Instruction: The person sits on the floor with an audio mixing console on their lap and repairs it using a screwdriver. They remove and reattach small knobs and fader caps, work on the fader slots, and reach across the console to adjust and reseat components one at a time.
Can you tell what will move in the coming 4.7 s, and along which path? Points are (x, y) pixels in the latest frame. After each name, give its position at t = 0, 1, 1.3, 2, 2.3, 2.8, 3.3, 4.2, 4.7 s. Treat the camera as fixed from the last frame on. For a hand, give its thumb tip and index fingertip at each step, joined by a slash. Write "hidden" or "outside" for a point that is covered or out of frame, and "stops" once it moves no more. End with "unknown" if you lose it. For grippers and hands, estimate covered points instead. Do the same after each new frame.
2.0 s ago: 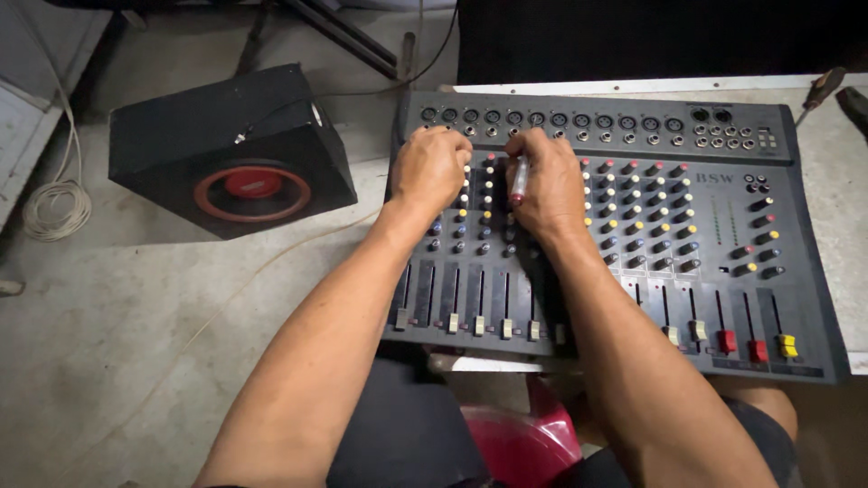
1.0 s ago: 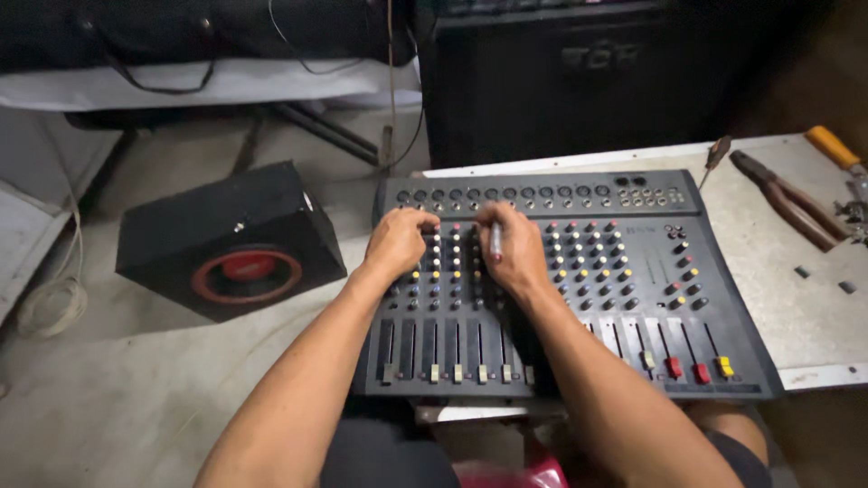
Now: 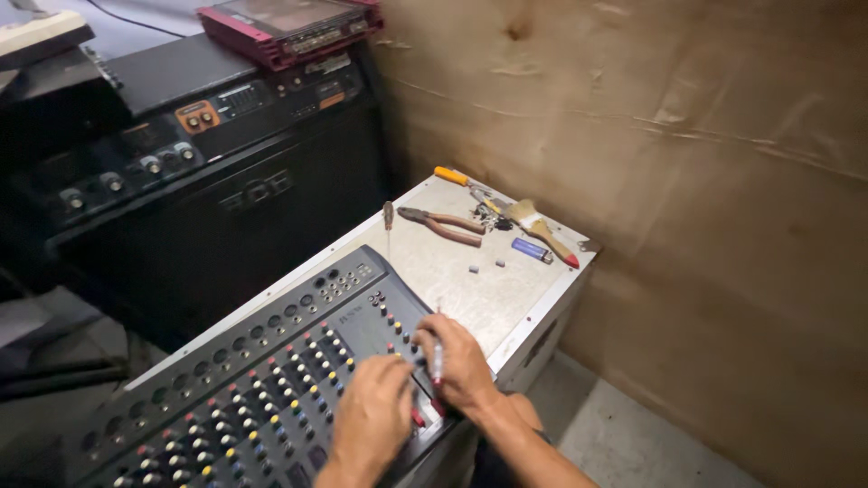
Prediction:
clear tester screwdriver with red ends: (438, 352) (494, 259) (471, 375) (435, 455) (412, 452) outside outside outside outside
left hand: (408, 388)/(407, 369) (474, 400)/(465, 389) (415, 406)/(415, 399) outside outside outside outside outside outside
right hand: (418, 333)/(421, 327) (486, 254)/(479, 244) (443, 372)/(440, 357) (418, 453)/(397, 450) (369, 463)/(364, 458) outside outside outside outside

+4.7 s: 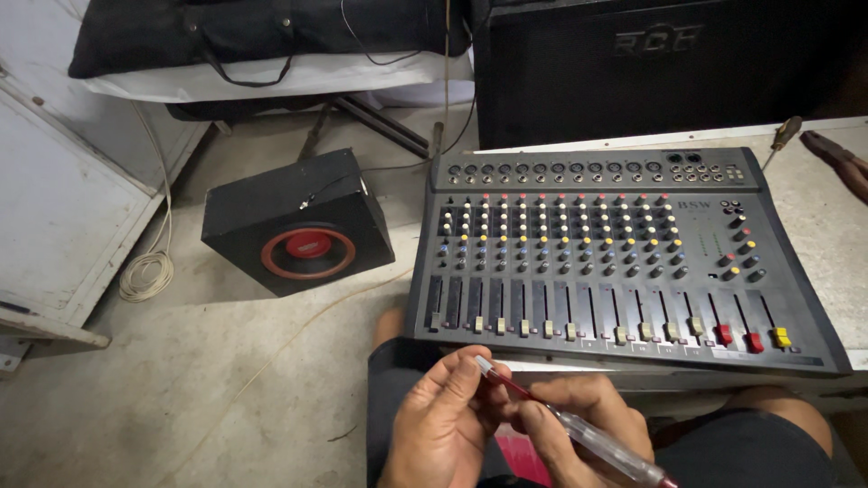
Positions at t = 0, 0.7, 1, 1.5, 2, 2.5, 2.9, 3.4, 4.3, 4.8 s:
clear tester screwdriver with red ends: (576, 427) (589, 426) (590, 431) (584, 425) (582, 422) (564, 419) (610, 405) (578, 417) (577, 412) (570, 415)
right hand: (532, 406)/(542, 395) (552, 407)/(552, 394) (540, 407)/(547, 397) (533, 402)/(540, 396) (531, 400)/(534, 394) (519, 393)/(523, 388) (562, 384)/(562, 386) (528, 403)/(533, 384) (526, 391)/(534, 385) (520, 388)/(528, 384)

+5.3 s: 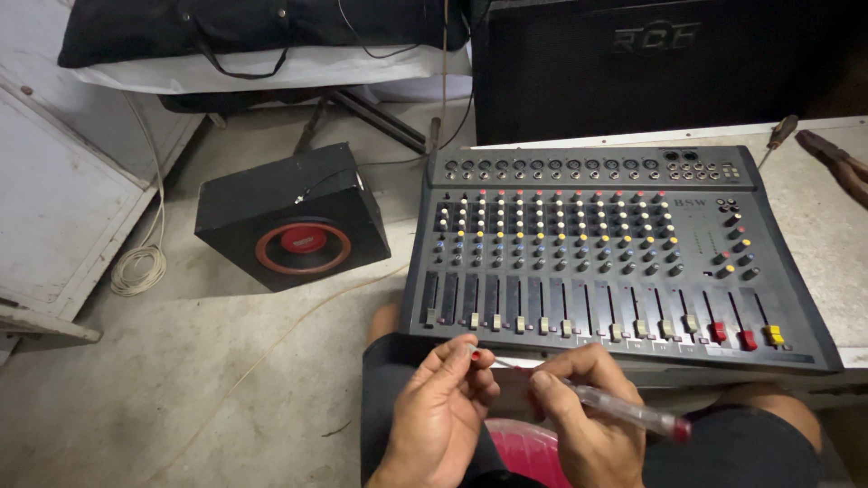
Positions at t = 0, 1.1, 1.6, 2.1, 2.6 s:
clear tester screwdriver with red ends: (591, 397) (586, 412) (578, 409) (566, 416) (597, 389)
left hand: (456, 352)/(468, 343) (460, 361)/(480, 344) (464, 361)/(489, 346) (469, 365)/(486, 350) (464, 360)/(478, 351)
right hand: (543, 377)/(548, 380) (533, 390)/(537, 386) (525, 386)/(528, 382) (509, 386)/(518, 384) (548, 376)/(550, 376)

